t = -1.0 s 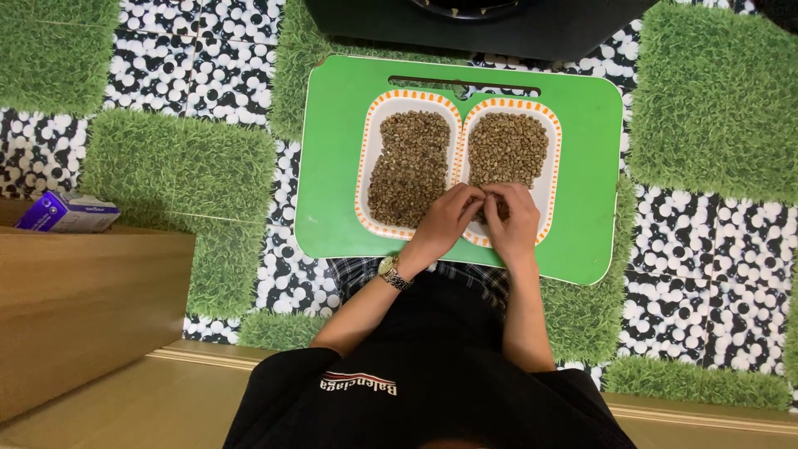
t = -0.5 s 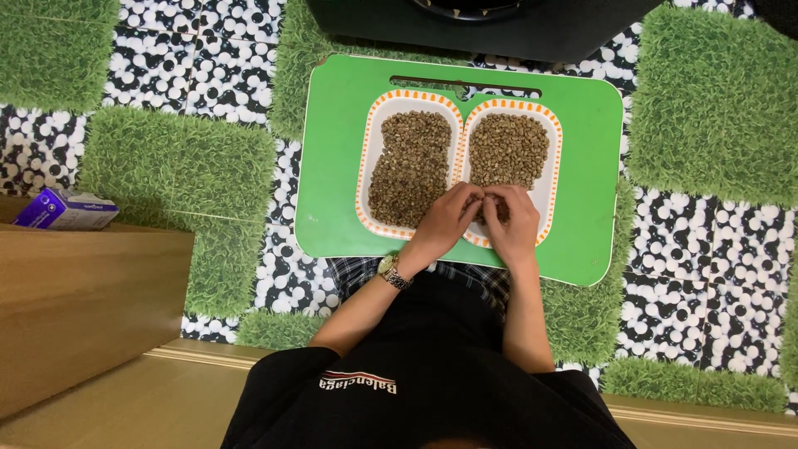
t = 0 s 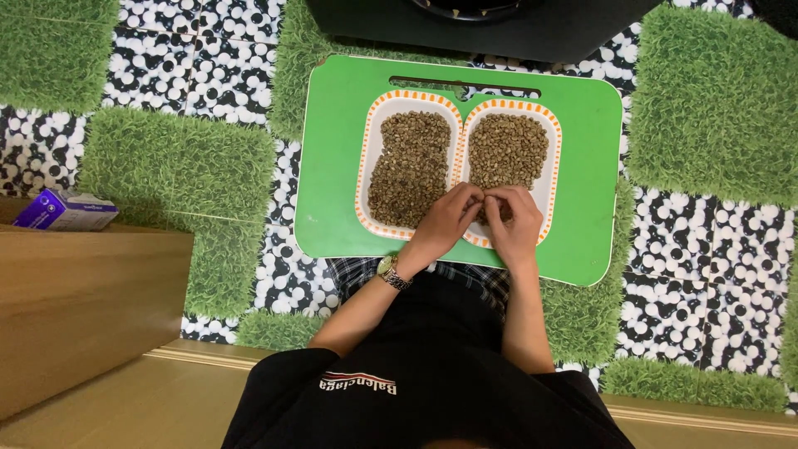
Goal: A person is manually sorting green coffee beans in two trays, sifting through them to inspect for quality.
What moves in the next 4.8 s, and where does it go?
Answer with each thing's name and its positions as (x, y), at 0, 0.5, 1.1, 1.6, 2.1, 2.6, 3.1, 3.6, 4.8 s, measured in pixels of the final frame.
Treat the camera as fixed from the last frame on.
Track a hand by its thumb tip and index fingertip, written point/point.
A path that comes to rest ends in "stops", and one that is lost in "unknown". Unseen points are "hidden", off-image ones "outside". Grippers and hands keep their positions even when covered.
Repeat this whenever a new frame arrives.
left hand: (478, 203)/(483, 199) (480, 203)/(482, 202) (481, 203)/(484, 202) (446, 192)/(444, 185) (398, 181)/(396, 158) (402, 184)/(404, 167) (404, 181)/(406, 172) (406, 182)/(404, 174) (410, 184)/(405, 181)
right hand: (489, 197)/(485, 195) (486, 198)/(486, 196) (490, 193)/(490, 193) (476, 197)/(481, 183) (427, 177)/(416, 155) (416, 180)/(405, 164) (410, 177)/(406, 171) (412, 179)/(405, 174) (490, 202)/(489, 199)

